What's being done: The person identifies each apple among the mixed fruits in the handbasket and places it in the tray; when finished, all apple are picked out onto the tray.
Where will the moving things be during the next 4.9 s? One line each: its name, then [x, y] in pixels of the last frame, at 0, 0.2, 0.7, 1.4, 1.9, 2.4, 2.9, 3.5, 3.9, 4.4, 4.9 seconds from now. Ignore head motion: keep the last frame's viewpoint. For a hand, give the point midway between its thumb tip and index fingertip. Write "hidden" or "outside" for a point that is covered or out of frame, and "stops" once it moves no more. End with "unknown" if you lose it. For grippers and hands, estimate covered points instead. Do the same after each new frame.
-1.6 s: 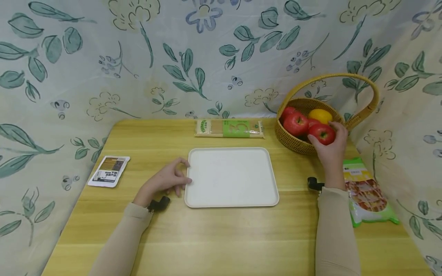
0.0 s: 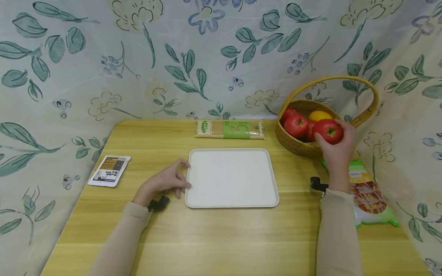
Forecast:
red apple: [328, 132] [323, 129] [294, 126] [228, 143] [207, 156] [201, 158] stops
right hand: [329, 125] [326, 123] [294, 123] [226, 141] [204, 154] [199, 156] [207, 147] [286, 115] [306, 117] [306, 119] [304, 121]

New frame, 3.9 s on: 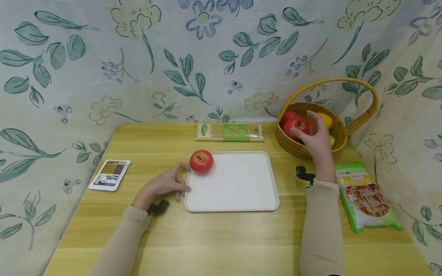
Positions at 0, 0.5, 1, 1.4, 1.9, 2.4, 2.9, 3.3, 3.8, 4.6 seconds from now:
red apple: [296, 128] [296, 128] [296, 127] [296, 127] [296, 127] [298, 127] [289, 128] [259, 142] [247, 159] [246, 161]
right hand: [305, 119] [305, 122] [303, 123] [303, 123] [303, 123] [305, 123] [296, 124] [264, 141] [250, 157] [263, 145]

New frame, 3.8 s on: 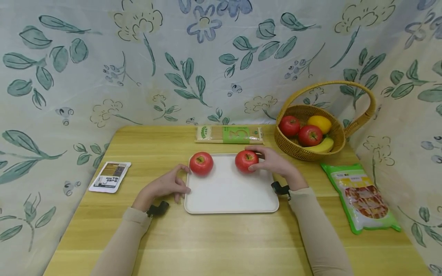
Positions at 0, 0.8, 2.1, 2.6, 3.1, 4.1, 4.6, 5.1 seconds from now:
red apple: [310, 136] [310, 136] [310, 135] [310, 135] [312, 133] [290, 126] [247, 143] [209, 175]
right hand: [250, 159] [263, 147] [315, 129] [315, 130] [319, 128] [295, 121] [248, 141] [208, 175]

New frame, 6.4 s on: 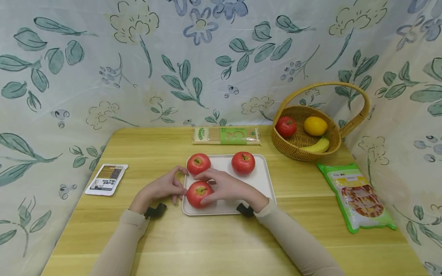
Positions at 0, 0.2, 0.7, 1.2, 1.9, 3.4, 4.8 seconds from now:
red apple: [286, 127] [286, 127] [286, 127] [286, 127] [285, 127] [292, 121] [246, 178]
right hand: [201, 190] [210, 179] [277, 128] [302, 108] [291, 120] [296, 115] [251, 176]

